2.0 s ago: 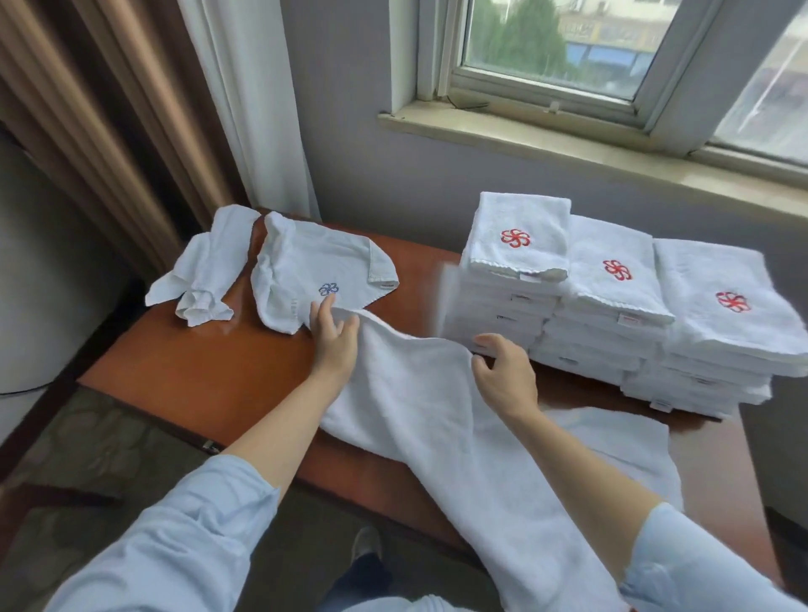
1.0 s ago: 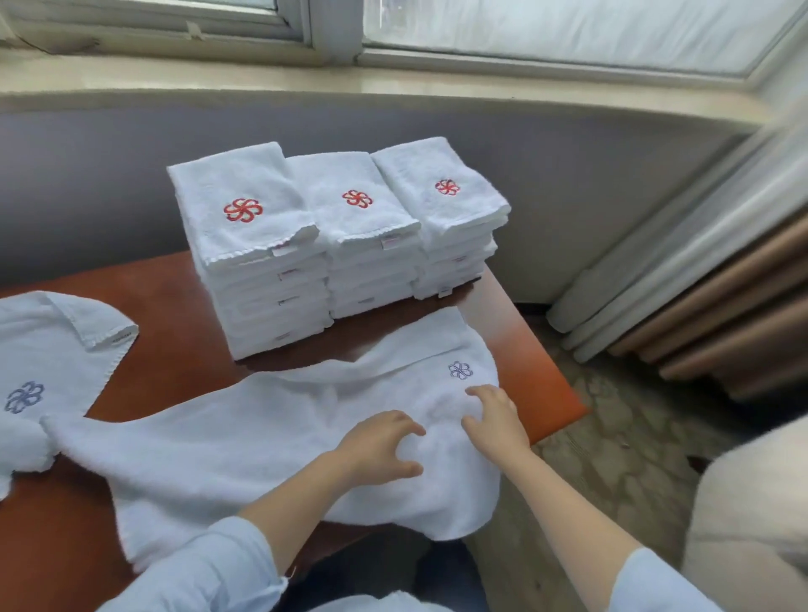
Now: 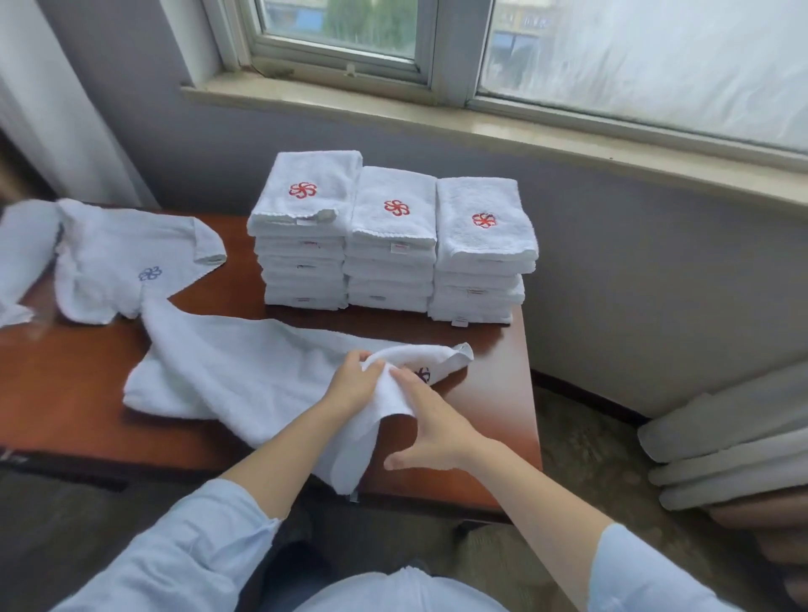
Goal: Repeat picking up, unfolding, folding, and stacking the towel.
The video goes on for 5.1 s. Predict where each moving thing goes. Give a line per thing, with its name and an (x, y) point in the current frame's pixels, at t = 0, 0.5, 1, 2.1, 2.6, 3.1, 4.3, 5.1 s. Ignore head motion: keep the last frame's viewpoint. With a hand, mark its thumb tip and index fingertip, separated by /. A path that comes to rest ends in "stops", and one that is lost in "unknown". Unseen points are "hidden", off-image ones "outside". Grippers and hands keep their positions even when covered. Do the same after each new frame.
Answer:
white towel with purple flower: (284, 379) (325, 390) (328, 396) (261, 373) (255, 379) (277, 411) (326, 394) (338, 408)
left hand: (378, 359)/(373, 356) (441, 397)/(447, 397) (308, 400)/(322, 397) (136, 321)/(155, 331) (151, 371)/(167, 373) (260, 400)/(279, 369) (366, 339)/(371, 318) (361, 347)/(366, 344)
right hand: (388, 451)/(390, 372) (508, 466)/(493, 446) (362, 428)/(350, 401) (206, 365)/(221, 375) (217, 388)/(216, 392) (330, 404)/(344, 373) (447, 340)/(438, 332) (479, 327)/(466, 333)

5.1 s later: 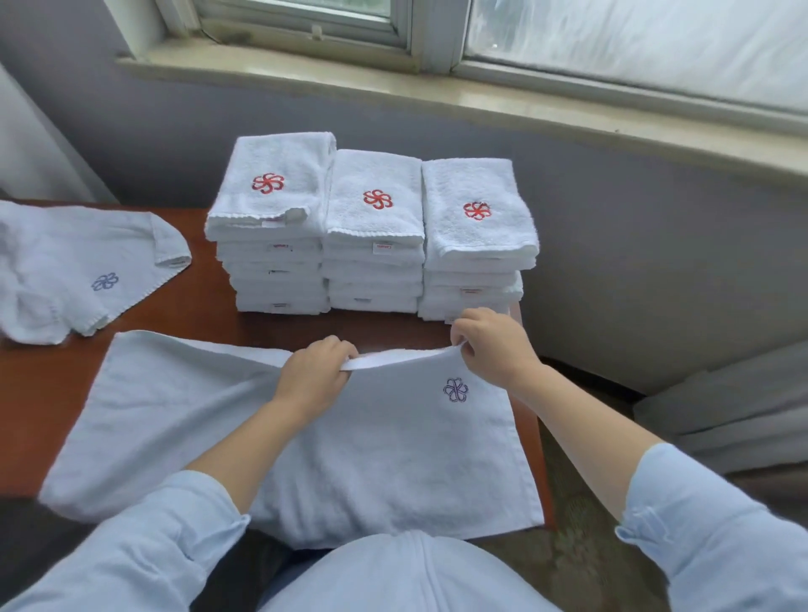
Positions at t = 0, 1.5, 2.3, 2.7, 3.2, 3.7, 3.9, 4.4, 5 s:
white towel with purple flower: (322, 435) (348, 439) (313, 409) (258, 410) (288, 415) (289, 415) (288, 416) (306, 418) (284, 440)
left hand: (345, 362)/(351, 358) (234, 394)/(241, 372) (162, 396)/(150, 387) (130, 318)/(119, 317) (104, 335)/(125, 316) (158, 398)/(169, 347) (142, 413)/(158, 365) (69, 515)/(84, 483) (54, 487)/(47, 495)
right hand: (476, 336)/(461, 343) (304, 377)/(299, 347) (188, 344)/(189, 345) (143, 289)/(145, 293) (149, 372)/(145, 362) (209, 409)/(217, 367) (203, 415)/(208, 379) (190, 513)/(204, 472) (238, 496)/(235, 488)

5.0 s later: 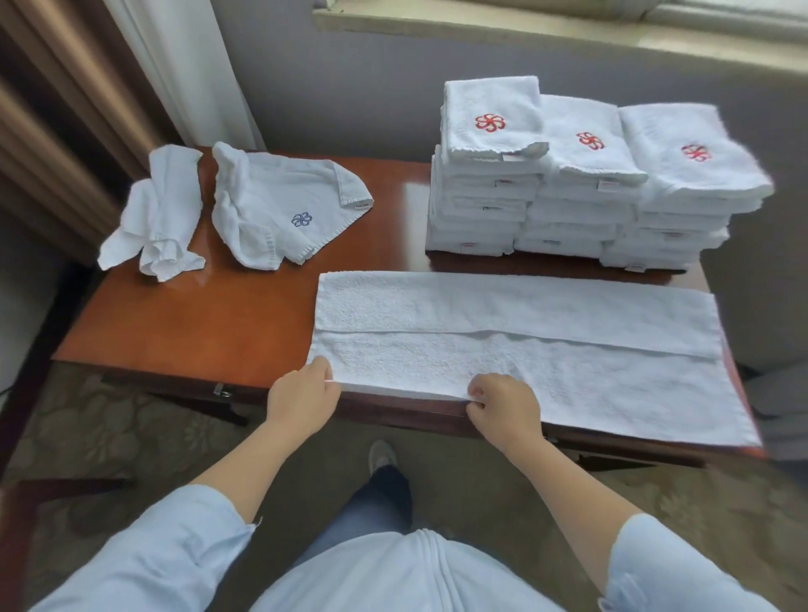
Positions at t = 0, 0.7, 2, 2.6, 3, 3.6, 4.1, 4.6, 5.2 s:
white towel with purple flower: (520, 353) (514, 311) (517, 307) (526, 310) (520, 313) (523, 308) (520, 309) (534, 298) (584, 301)
left hand: (327, 377)/(324, 383) (347, 271)/(349, 274) (580, 300)/(573, 302) (560, 317)/(544, 285) (484, 324)/(472, 291) (342, 304)/(345, 276) (339, 297)/(328, 278) (370, 254)/(374, 246) (535, 249)/(534, 245)
right hand: (478, 399)/(470, 393) (492, 284)/(479, 283) (706, 299)/(695, 307) (613, 330)/(597, 299) (519, 321)/(508, 290) (392, 318)/(400, 285) (389, 321)/(399, 284) (409, 275)/(405, 275) (551, 300)/(539, 288)

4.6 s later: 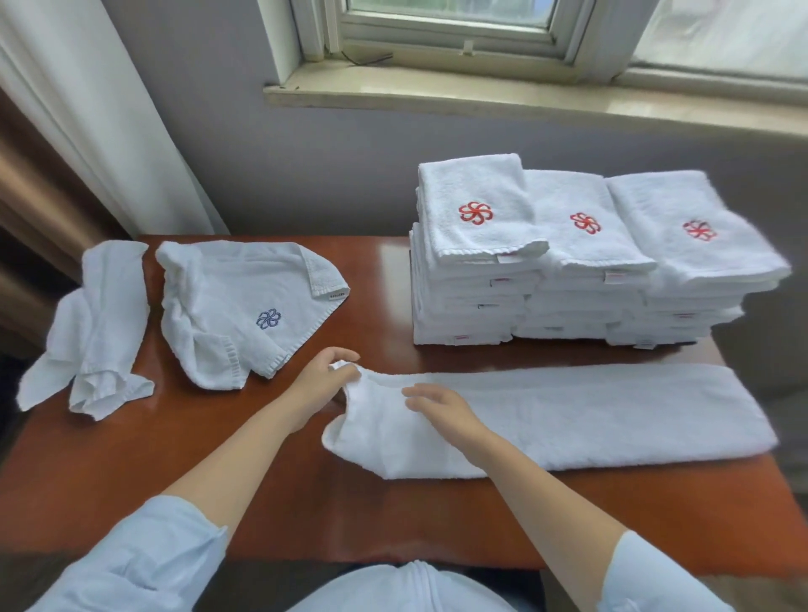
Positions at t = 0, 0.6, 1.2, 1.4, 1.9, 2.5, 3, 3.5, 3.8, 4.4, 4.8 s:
white towel with purple flower: (555, 419) (626, 412) (625, 410) (620, 411) (621, 416) (620, 400) (663, 405) (596, 411) (533, 417) (514, 416) (521, 437)
left hand: (355, 373)/(359, 361) (545, 353)/(541, 343) (559, 428)/(548, 386) (561, 428)/(562, 388) (659, 417)/(649, 374) (700, 426)/(710, 390) (737, 332)/(735, 369) (569, 350)/(566, 345) (466, 382)/(471, 372) (455, 426)/(471, 378) (473, 466)/(483, 393)
right hand: (404, 399)/(398, 392) (573, 416)/(556, 398) (582, 415)/(582, 368) (598, 416)/(579, 389) (698, 405)/(688, 381) (734, 424)/(751, 388) (739, 378)/(729, 357) (615, 361)/(601, 345) (540, 399)/(527, 367) (486, 457)/(511, 372) (525, 453)/(531, 397)

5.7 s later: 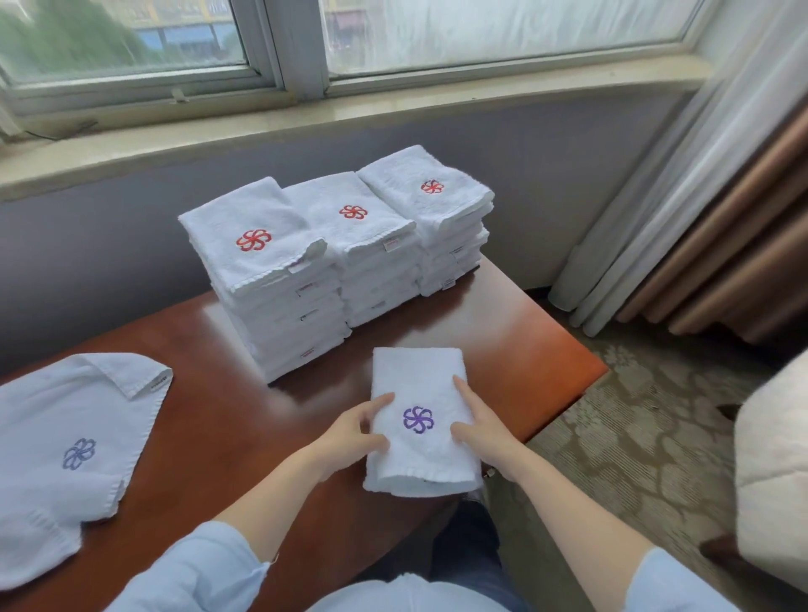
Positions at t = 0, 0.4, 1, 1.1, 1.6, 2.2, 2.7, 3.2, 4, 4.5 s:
white towel with purple flower: (420, 419) (447, 308) (359, 177) (347, 180) (337, 210) (338, 200) (346, 191) stops
white towel with purple flower: (63, 448) (63, 448) (63, 448) (63, 448) (63, 448) (63, 448) (63, 448) (13, 445) (51, 442) (84, 451)
left hand: (383, 446)/(393, 395) (407, 341)/(423, 280) (344, 199)/(325, 144) (337, 200)/(315, 147) (340, 226)/(314, 194) (342, 220)/(322, 202) (238, 305)/(186, 279) (49, 515)/outside (26, 534)/outside (34, 560)/(37, 514)
right hand: (455, 429)/(453, 377) (491, 329)/(487, 273) (413, 162)/(388, 123) (402, 162)/(373, 126) (389, 193)/(368, 172) (380, 197)/(365, 175) (266, 278)/(214, 251) (98, 458)/(41, 446) (62, 504)/(46, 476) (86, 548)/(81, 489)

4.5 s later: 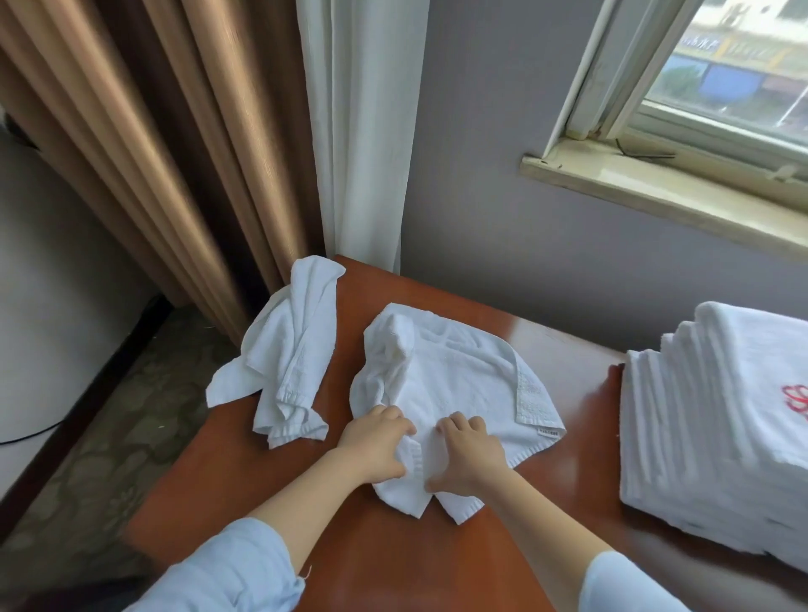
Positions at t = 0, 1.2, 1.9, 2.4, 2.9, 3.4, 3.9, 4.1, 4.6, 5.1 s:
white towel with purple flower: (444, 391) (576, 610) outside outside outside outside outside outside (628, 594) (628, 596)
left hand: (402, 461)/(415, 424) outside outside outside (458, 576)/(478, 573) outside (493, 545)/(464, 493) (491, 530)/(494, 501) (438, 421)/(464, 396) (524, 597)/(528, 558)
right hand: (424, 486)/(439, 430) outside outside outside outside/(578, 604) outside (552, 527)/(537, 494) (534, 532)/(529, 501) (528, 439)/(520, 412) outside/(601, 578)

